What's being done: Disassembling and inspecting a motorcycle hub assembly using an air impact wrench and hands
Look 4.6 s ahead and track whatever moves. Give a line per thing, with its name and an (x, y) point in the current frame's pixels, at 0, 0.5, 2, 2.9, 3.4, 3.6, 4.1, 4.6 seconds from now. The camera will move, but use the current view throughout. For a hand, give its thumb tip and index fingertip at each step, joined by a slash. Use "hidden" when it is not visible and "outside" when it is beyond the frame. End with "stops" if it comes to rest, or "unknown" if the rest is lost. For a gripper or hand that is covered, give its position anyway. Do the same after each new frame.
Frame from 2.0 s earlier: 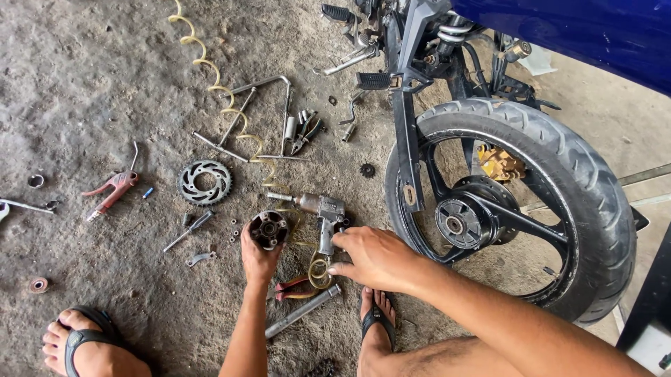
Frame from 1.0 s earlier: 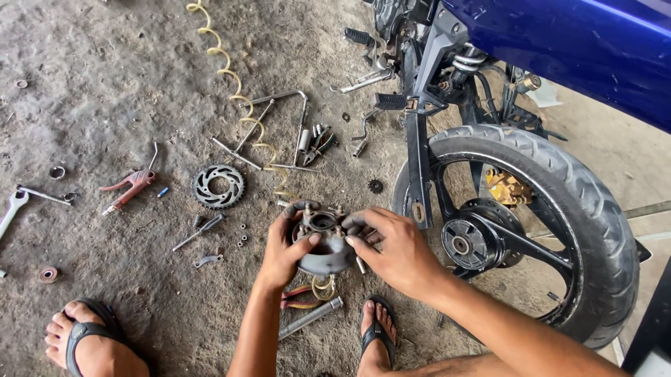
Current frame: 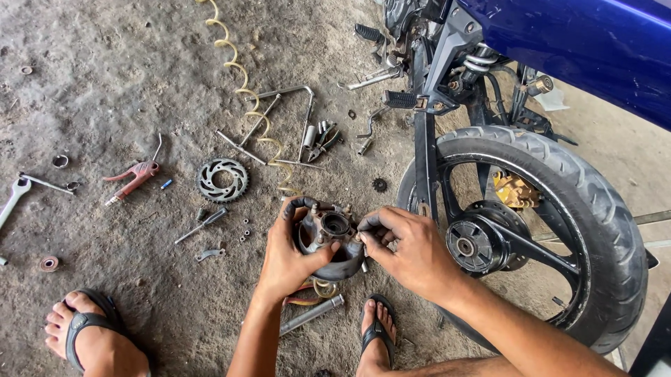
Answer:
grey metal sprocket carrier hub with studs: (330, 242) (330, 241) (327, 244) (363, 250) (370, 234) stops
left hand: (339, 250)/(319, 207) (337, 254)/(318, 208) (338, 273)/(296, 220) (355, 249)/(348, 195) (371, 245)/(354, 203) (370, 239)/(353, 205) (374, 242)/(359, 205) (374, 241)/(358, 207)
right hand: (369, 236)/(363, 228) (361, 244)/(361, 237) (355, 266)/(337, 247) (380, 214)/(367, 222) (394, 196)/(377, 207) stops

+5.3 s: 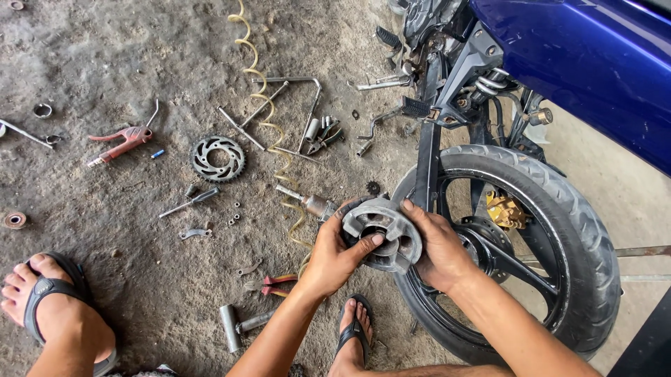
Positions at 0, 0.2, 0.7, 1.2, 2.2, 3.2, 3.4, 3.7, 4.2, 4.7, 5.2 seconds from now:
grey metal sprocket carrier hub with studs: (381, 235) (378, 238) (378, 293) (385, 266) (384, 232) (379, 227) (376, 219) (378, 226) (369, 234) stops
left hand: (386, 241)/(374, 204) (382, 247)/(370, 214) (359, 275)/(353, 268) (386, 256)/(341, 199) (366, 228)/(373, 220) (366, 237)/(368, 211) (367, 231)/(360, 200) (367, 233)/(364, 211) (352, 205)/(364, 219) (326, 209)/(335, 219) (315, 210)/(325, 220)
right hand: (409, 204)/(395, 218) (390, 235)/(388, 225) (383, 342)/(387, 281) (375, 314)/(407, 267) (377, 274)/(391, 235) (376, 268)/(384, 238) (367, 271)/(387, 203) (377, 263)/(384, 195) (369, 267)/(370, 204) (370, 262)/(373, 199) (369, 264)/(375, 198)

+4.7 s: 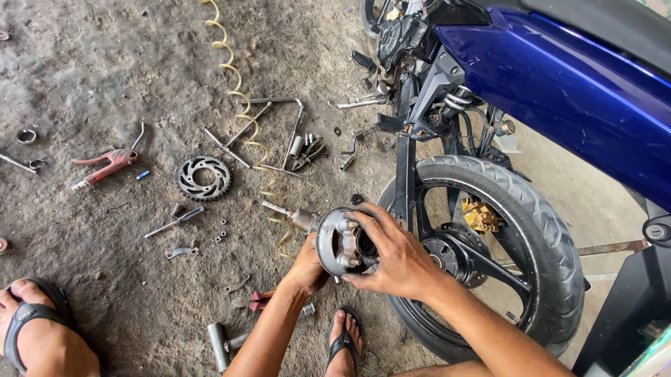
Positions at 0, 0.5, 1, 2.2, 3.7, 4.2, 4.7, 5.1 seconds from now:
grey metal sprocket carrier hub with studs: (347, 243) (346, 243) (346, 243) (347, 242) (346, 242) (344, 244) (339, 248) (332, 255)
left hand: (307, 223)/(316, 233) (296, 226)/(306, 235) (295, 236)/(304, 244) (293, 249)/(303, 254) (297, 251)/(307, 254) (297, 250)/(307, 253) (295, 250)/(304, 252) (291, 250)/(300, 252)
right hand: (350, 273)/(351, 212) (350, 275)/(352, 211) (350, 274)/(352, 212) (348, 273)/(352, 211) (349, 272)/(352, 211) (348, 275)/(344, 214) (333, 284)/(339, 217) (323, 297)/(326, 232)

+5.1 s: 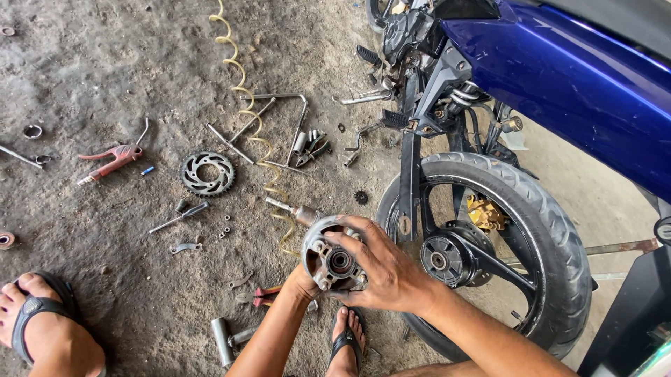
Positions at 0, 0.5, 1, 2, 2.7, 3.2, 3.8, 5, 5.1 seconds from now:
left hand: (297, 250)/(306, 251) (295, 249)/(305, 249) (293, 246)/(303, 246) (292, 245)/(301, 244) (291, 244)/(300, 241) stops
right hand: (327, 299)/(330, 234) (326, 298)/(328, 237) (329, 300)/(326, 238) (328, 303)/(329, 237) (336, 297)/(336, 234) (327, 299)/(333, 232) (332, 296)/(335, 228) (334, 286)/(333, 231) (336, 286)/(335, 231)

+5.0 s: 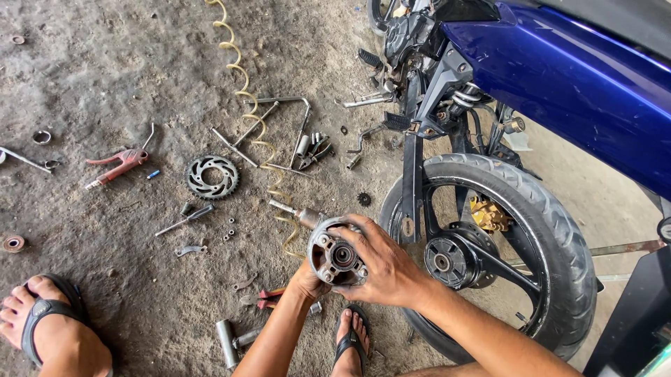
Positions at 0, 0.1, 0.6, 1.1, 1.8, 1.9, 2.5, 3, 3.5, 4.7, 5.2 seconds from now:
grey metal sprocket carrier hub with studs: (341, 252) (342, 252) (342, 251) (341, 250) (342, 251) (343, 250) (351, 233) (340, 240) (340, 244) (332, 246) (331, 256)
left hand: (293, 245)/(302, 239) (293, 246)/(302, 239) (291, 247)/(300, 239) (289, 247)/(298, 239) (326, 219)/(332, 211) (327, 219)/(333, 211) (328, 230)/(330, 201) (309, 206)/(341, 213) (308, 202)/(348, 218) (295, 199)/(342, 218) (297, 242)/(315, 200)
right hand: (336, 286)/(335, 231) (338, 286)/(337, 231) (340, 285)/(337, 230) (339, 284)/(339, 226) (337, 286)/(339, 230) (338, 284)/(340, 227) (353, 236)/(363, 202) (387, 249)/(379, 233) (403, 259)/(390, 242) (393, 256)/(384, 248) (394, 259)/(384, 249)

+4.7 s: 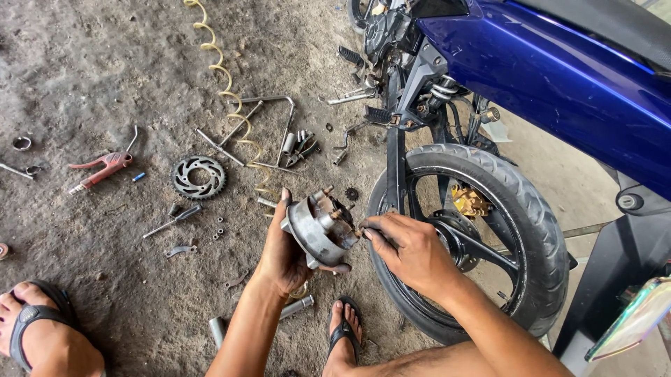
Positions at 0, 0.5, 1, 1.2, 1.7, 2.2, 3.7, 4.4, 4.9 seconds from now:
grey metal sprocket carrier hub with studs: (320, 228) (319, 236) (326, 253) (332, 266) (335, 271) (322, 244) (328, 234) (297, 217) (187, 202)
left hand: (283, 184)/(328, 203) (286, 222)/(302, 186) (322, 297)/(304, 211) (339, 317)/(322, 241) (339, 319)/(327, 256) (284, 247)/(303, 195) (301, 195)/(336, 214) (256, 189)/(294, 189) (122, 197)/(164, 182)
right hand: (376, 234)/(368, 228) (378, 238)/(369, 229) (375, 239)/(367, 231) (373, 238)/(367, 229) (372, 235)/(367, 230) (375, 233)/(370, 227) (377, 237)/(373, 236) (357, 220)/(354, 218) (253, 235)/(249, 232)

